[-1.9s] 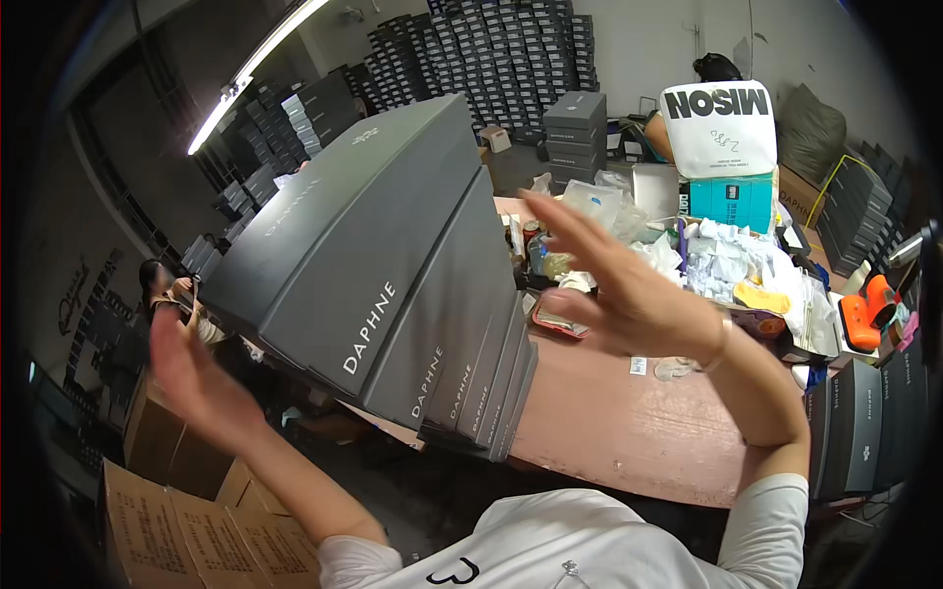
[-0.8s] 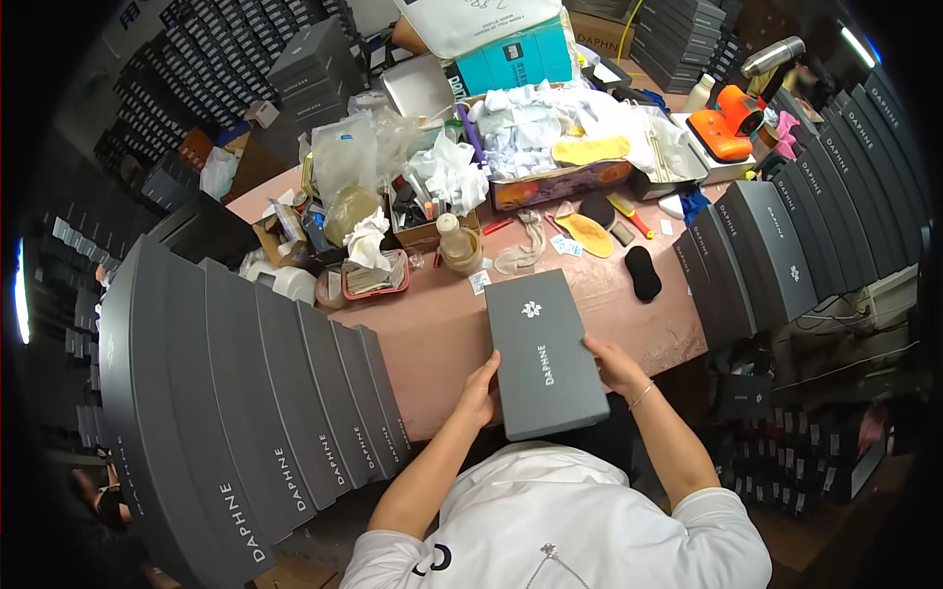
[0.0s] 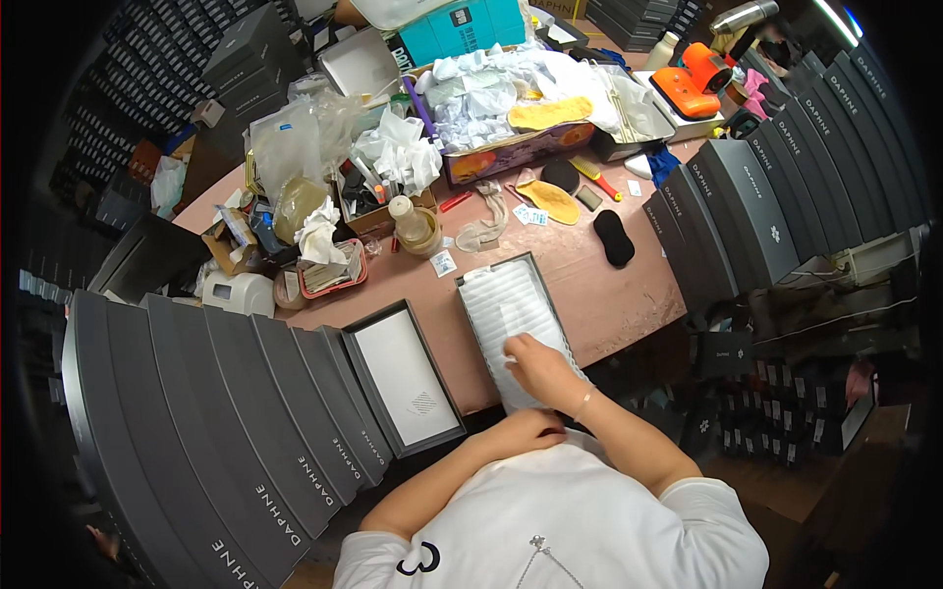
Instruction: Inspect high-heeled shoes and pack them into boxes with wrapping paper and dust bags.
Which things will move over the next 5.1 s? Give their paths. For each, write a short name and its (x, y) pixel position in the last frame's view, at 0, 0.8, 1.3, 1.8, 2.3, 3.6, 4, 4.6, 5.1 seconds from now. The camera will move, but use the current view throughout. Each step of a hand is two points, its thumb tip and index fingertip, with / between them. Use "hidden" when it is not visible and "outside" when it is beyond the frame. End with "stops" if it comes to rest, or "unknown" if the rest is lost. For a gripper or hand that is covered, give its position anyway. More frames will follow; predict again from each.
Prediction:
white ribbed foam sheet: (513, 321) (447, 356) (449, 314) stops
white dust bag: hidden (516, 319) (499, 342) (499, 352) (463, 383) (385, 354) stops
black high-heeled shoe: hidden hidden (497, 335) (500, 344) (518, 351) (468, 372) (467, 380) (464, 387) (459, 377)
white tissue stuffing wad: hidden hidden hidden hidden hidden (455, 343) (457, 352) (484, 337) (504, 325)
left hand: (560, 440)/(560, 435) (468, 368)/(452, 354) (492, 420)/(453, 368) (464, 357)/(476, 354) (411, 350)/(448, 353) (422, 346)/(478, 344) (421, 354)/(471, 344) (435, 366)/(474, 359) (422, 354)/(467, 355)
right hand: (511, 368)/(510, 352) (528, 378)/(531, 363) (516, 377)/(505, 370) (509, 334)/(510, 317) (534, 368)/(523, 332) (478, 354)/(471, 335) (475, 370)/(459, 337) (464, 383)/(449, 324) (497, 360)/(496, 328)

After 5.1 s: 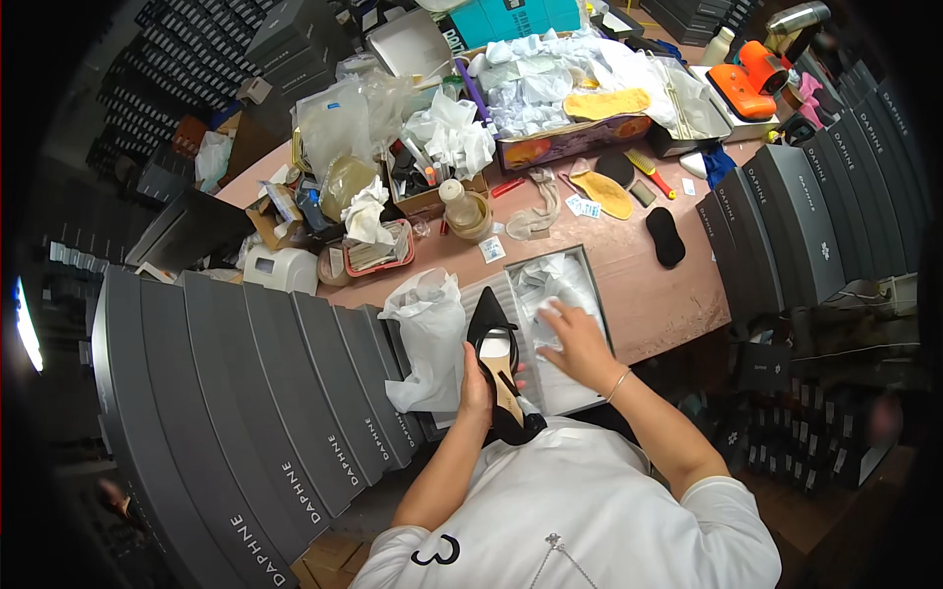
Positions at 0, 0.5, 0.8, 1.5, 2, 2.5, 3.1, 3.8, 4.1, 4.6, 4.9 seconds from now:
black high-heeled shoe: (498, 367) (488, 358) (501, 370) (506, 384) (512, 384) (508, 389) (500, 356) (498, 365) (503, 382) (492, 366) (499, 365)
white tissue stuffing wad: (548, 321) (547, 324) (547, 326) (547, 326) (547, 326) (547, 326) (547, 326) (547, 326) (547, 326) (534, 317) (486, 343)
white toe insert: (495, 346) (553, 299) (546, 302) (546, 302) (546, 302) (546, 302) (513, 356) (491, 342) (489, 355) (481, 342) hidden
left hand: (462, 341)/(508, 345) (450, 338)/(495, 337) (465, 350)/(497, 335) (461, 322)/(483, 333) (464, 319)/(486, 326) (471, 327)/(491, 330) (460, 337)/(501, 332) (469, 347)/(510, 350) (481, 361)/(516, 357) (465, 351)/(506, 357) (478, 347)/(513, 342)
right hand: (537, 353)/(540, 320) (531, 345)/(531, 323) (465, 343)/(486, 351) (464, 378)/(483, 371) (479, 398)/(493, 372) (515, 403)/(502, 399) (533, 359)/(536, 351) (532, 325)/(528, 310) (494, 353)/(487, 328) (532, 337)/(534, 310) (509, 373)/(491, 351)

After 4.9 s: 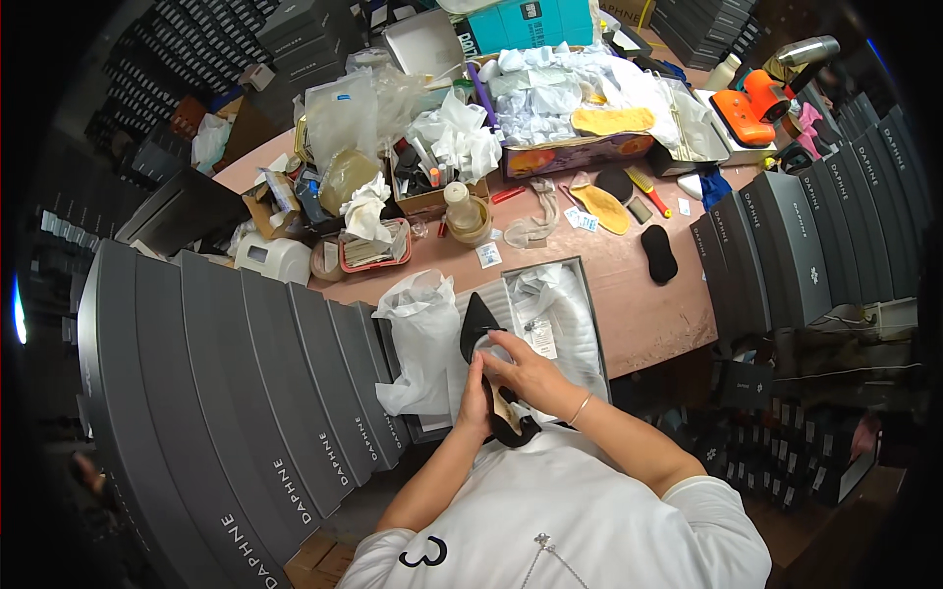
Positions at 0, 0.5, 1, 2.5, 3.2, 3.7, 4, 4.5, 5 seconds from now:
black high-heeled shoe: (492, 370) (502, 372) (457, 354) (468, 339) (467, 351) (467, 350) (468, 351) (470, 350) (497, 375)
left hand: (473, 351)/(507, 348) (494, 354)/(531, 370) (464, 335)/(499, 323) (504, 375)/(508, 347) (511, 404)/(512, 383) (510, 402)/(513, 385) (512, 407)/(515, 388) (513, 403)/(516, 386) (502, 423)/(504, 397)
right hand: (502, 378)/(486, 355) (493, 348)/(497, 301) (529, 398)/(518, 376) (513, 427)/(519, 348) (519, 423)/(517, 363) (521, 421)/(517, 362) (522, 423)/(517, 364) (523, 422)/(518, 365) (552, 408)/(536, 372)

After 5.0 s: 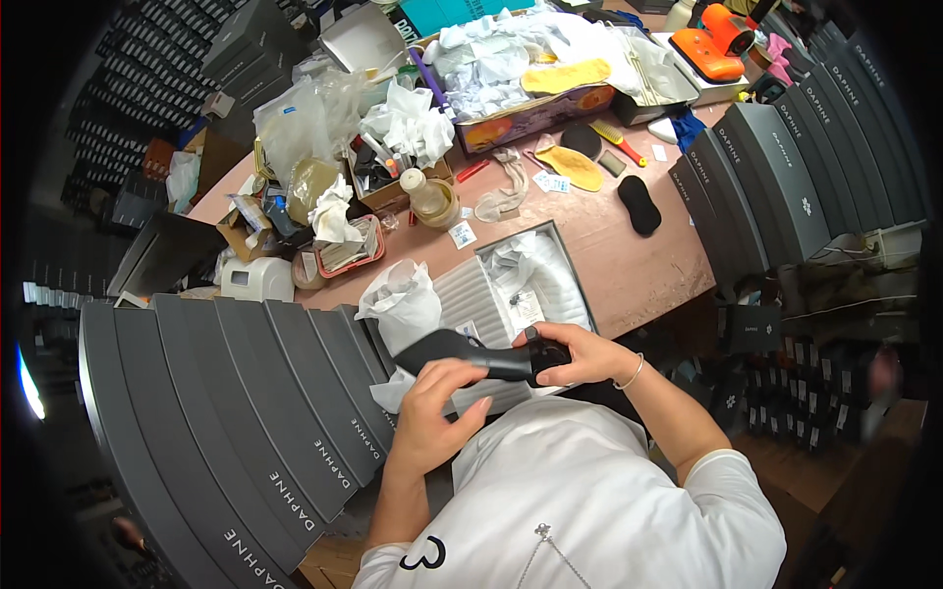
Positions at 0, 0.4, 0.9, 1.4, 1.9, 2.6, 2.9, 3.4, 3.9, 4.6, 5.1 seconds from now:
black high-heeled shoe: (479, 358) (516, 420) (521, 428) (525, 426) (522, 429) (523, 428) (524, 427) (523, 429) (514, 392) (505, 355) (502, 287)
black polishing sponge: (639, 205) (639, 205) (639, 205) (639, 205) (639, 205) (639, 205) (639, 205) (639, 205) (639, 205) (639, 205) (627, 179)
left hand: (490, 406)/(488, 380) (527, 427)/(526, 405) (531, 437)/(528, 416) (530, 438)/(521, 420) (531, 438)/(523, 420) (528, 440)/(521, 420) (526, 441)/(519, 423) (531, 438)/(522, 422) (514, 416)/(505, 387) (514, 375)/(493, 360) (506, 305)/(493, 288)
right hand: (541, 385)/(521, 348) (549, 434)/(533, 403) (551, 440)/(534, 410) (552, 441)/(534, 409) (550, 442)/(534, 409) (549, 440)/(533, 408) (550, 442)/(533, 410) (550, 443)/(534, 411) (542, 422)/(509, 366) (583, 266)/(582, 236) (625, 191)/(629, 171)

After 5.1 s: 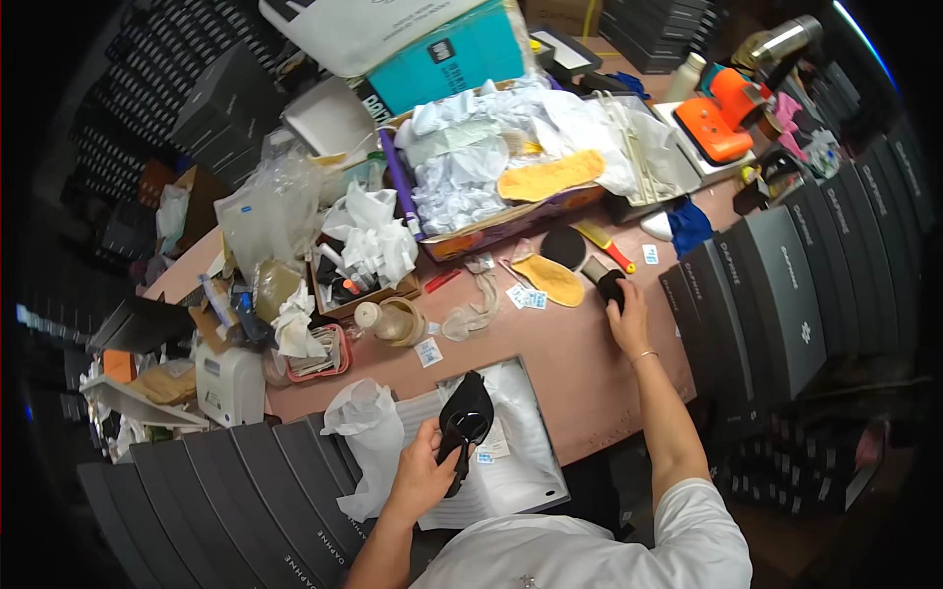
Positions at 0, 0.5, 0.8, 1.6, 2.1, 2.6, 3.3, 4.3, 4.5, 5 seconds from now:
white ribbed foam sheet: (517, 442) (517, 442) (517, 442) (517, 442) (515, 455) (500, 419) (594, 463) stops
black high-heeled shoe: (463, 421) (444, 442) (419, 478) (410, 484) (389, 464) (363, 471) stops
black high-heeled shoe: hidden hidden hidden hidden hidden hidden hidden (456, 442) (478, 452) (554, 376)
white dust bag: hidden hidden hidden hidden hidden hidden (482, 405) (431, 428) (452, 436) (404, 503)
black polishing sponge: (613, 289) (453, 416) (429, 481) (517, 429) (581, 450) stops
left hand: (463, 449)/(451, 428) (457, 447)/(443, 428) (449, 472)/(427, 452) (397, 446)/(405, 439) (400, 446)/(375, 427) (522, 441)/(498, 419) (585, 509)/(598, 484) (445, 439)/(455, 421) (382, 433)/(416, 414) (333, 485)/(370, 468)
right hand: (609, 301)/(616, 278) (516, 380)/(494, 362) (486, 471)/(454, 462) (551, 412)/(538, 390) (526, 411)/(525, 401) (555, 426)/(554, 403) (509, 436)/(495, 403) (480, 500)/(479, 465) (495, 498)/(495, 449) (571, 422)/(593, 378)

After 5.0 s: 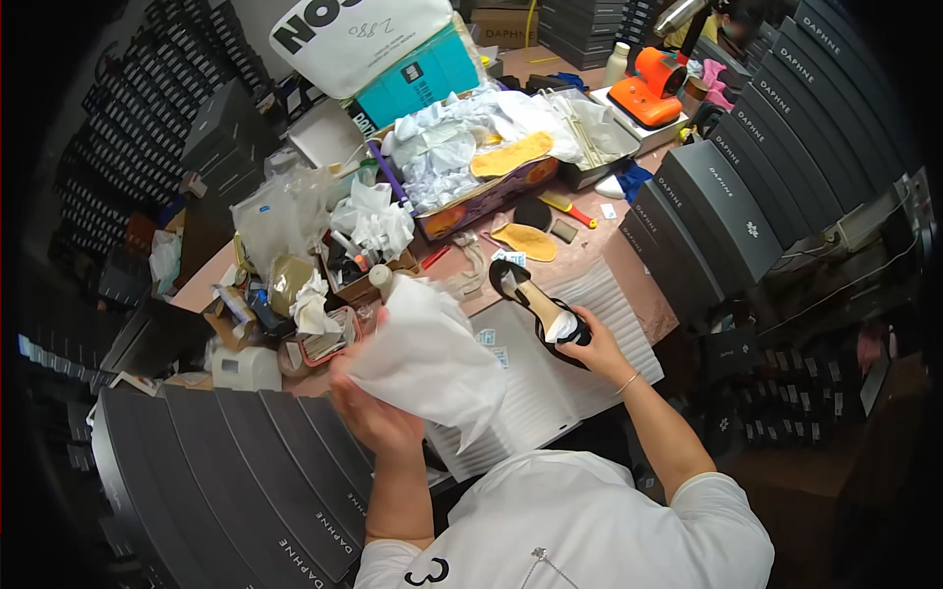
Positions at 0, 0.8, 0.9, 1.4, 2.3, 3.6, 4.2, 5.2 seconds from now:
black high-heeled shoe: (538, 311) (474, 399) (473, 402) (469, 414) (453, 416) (464, 421) (471, 444) (468, 398)
white dust bag: (427, 358) (500, 345) stops
white tissue stuffing wad: (561, 328) (462, 377) (459, 378) (456, 395) (498, 373) (502, 365) (502, 365) hidden
white toe insert: hidden hidden hidden hidden (443, 396) (483, 327) stops
left hand: (364, 373)/(395, 353) (426, 387)/(479, 386) (426, 389)/(478, 387) (429, 407)/(476, 393) (409, 408)/(455, 403) (425, 419)/(453, 394) (416, 387)/(431, 385) (417, 372)/(440, 370)
right hand: (562, 346)/(571, 306) (489, 388)/(471, 371) (484, 391)/(467, 374) (475, 409)/(446, 366) (505, 377)/(498, 363) (426, 412)/(445, 404) (420, 440)/(419, 410) (475, 394)/(460, 386)

